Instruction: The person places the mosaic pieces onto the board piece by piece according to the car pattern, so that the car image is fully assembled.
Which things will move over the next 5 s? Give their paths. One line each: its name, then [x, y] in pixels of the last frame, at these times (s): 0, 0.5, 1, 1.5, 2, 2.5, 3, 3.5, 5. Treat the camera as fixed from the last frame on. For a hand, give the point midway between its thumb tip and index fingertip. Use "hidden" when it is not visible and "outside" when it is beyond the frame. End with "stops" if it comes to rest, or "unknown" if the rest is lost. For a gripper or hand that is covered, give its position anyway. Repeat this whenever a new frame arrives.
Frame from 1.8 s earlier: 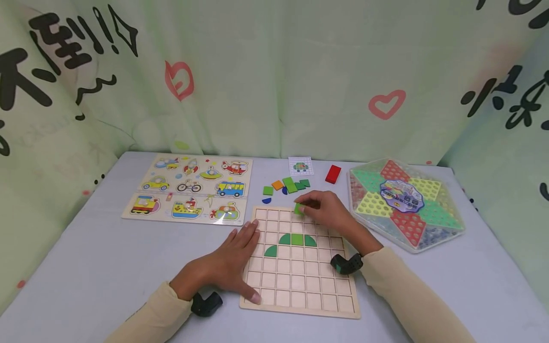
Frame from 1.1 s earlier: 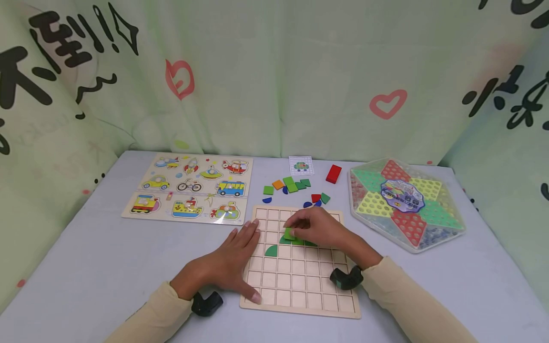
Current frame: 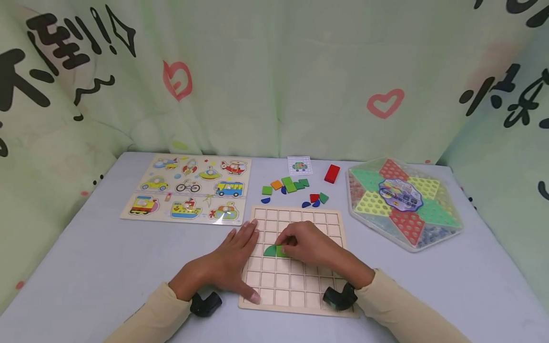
right hand: [286, 246] [287, 245] [287, 245] [285, 239] [284, 208] [287, 188] [286, 179] [282, 179] [291, 179]

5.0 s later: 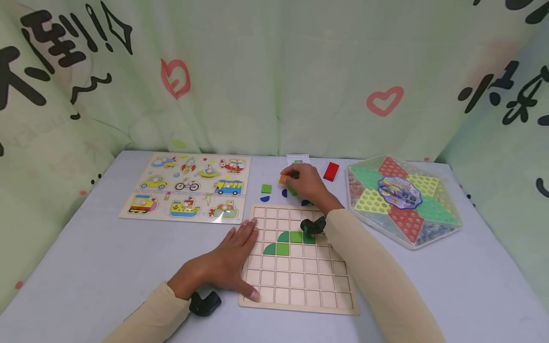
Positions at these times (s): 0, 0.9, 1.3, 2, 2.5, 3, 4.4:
orange square tile: [284, 179] [294, 200] [291, 216] [296, 240] [295, 249] stops
right hand: [290, 178] [300, 198] [297, 213] [303, 237] [302, 244] [301, 246] [315, 212]

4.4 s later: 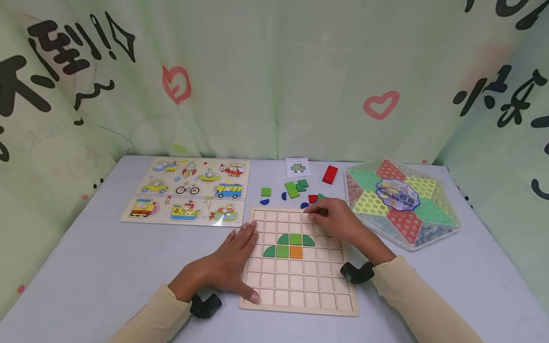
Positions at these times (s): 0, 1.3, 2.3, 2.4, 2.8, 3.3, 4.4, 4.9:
red quarter-circle tile: [312, 198] [309, 198] [307, 198] [308, 197] [312, 194] [315, 197] [310, 237] [310, 253]
right hand: [314, 214] [315, 190] [312, 194] [313, 193] [317, 190] [319, 194] [315, 232] [315, 247]

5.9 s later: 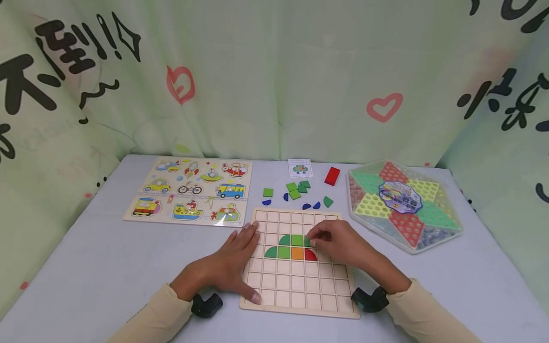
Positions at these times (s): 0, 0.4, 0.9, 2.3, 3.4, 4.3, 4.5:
right hand: [316, 240] [314, 232] [317, 223] [330, 196] [331, 200] stops

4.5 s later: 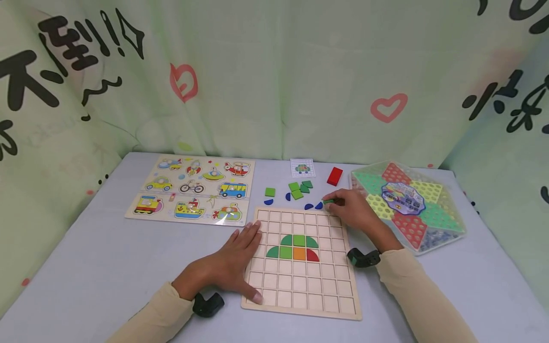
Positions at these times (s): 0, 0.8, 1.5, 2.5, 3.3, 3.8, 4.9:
dark green quarter-circle tile: [329, 201] [329, 200] [324, 222] [326, 255] stops
right hand: [332, 202] [334, 199] [329, 218] [330, 250] [328, 244] [327, 217] [318, 180]

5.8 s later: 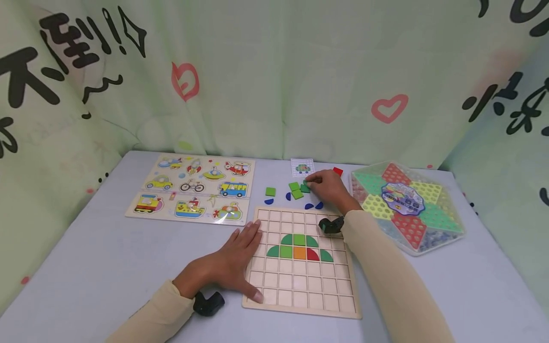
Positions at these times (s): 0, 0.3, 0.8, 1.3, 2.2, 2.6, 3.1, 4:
dark green quarter-circle tile: [307, 184] [308, 184] [313, 183] [317, 184] [311, 191] [305, 197] [297, 215] [277, 249]
right hand: [313, 182] [314, 183] [316, 184] [322, 183] [316, 189] [310, 197] [302, 213] [283, 246]

